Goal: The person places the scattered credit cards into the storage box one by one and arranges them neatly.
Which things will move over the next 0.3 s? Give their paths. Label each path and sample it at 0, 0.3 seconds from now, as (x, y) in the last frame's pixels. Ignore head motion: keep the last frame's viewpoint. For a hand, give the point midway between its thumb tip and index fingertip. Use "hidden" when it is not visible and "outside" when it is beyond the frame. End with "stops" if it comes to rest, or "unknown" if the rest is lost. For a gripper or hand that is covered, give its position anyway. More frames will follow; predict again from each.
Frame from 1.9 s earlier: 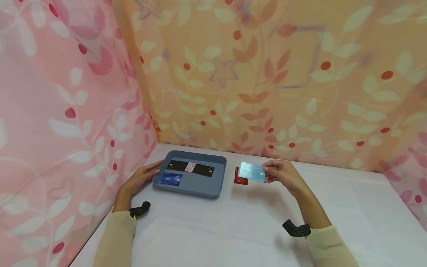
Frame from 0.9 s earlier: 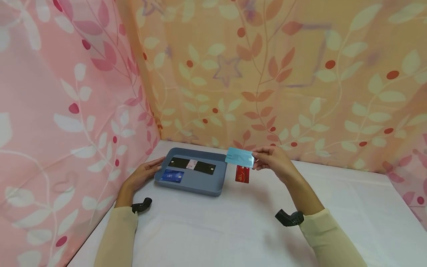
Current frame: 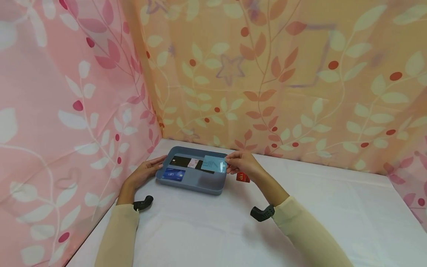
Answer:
right hand: (224, 161) (216, 165)

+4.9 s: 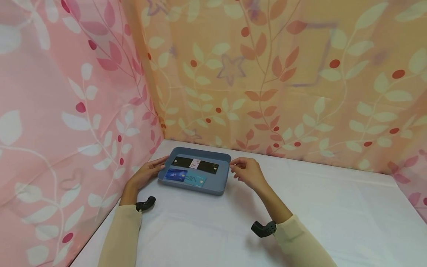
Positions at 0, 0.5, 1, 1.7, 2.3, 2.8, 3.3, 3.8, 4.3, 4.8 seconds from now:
right hand: (230, 167) (246, 162) (249, 166) (246, 179) (243, 176) (246, 178) (247, 179) (247, 177) (249, 176) (250, 174)

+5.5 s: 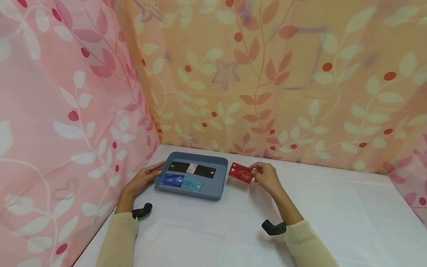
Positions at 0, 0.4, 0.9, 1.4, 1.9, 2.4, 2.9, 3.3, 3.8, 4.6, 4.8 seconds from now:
red VIP card: (242, 173) (238, 173) (226, 175) (214, 179) (207, 181) (204, 183) stops
right hand: (250, 171) (247, 169) (234, 172) (222, 176) (213, 178) stops

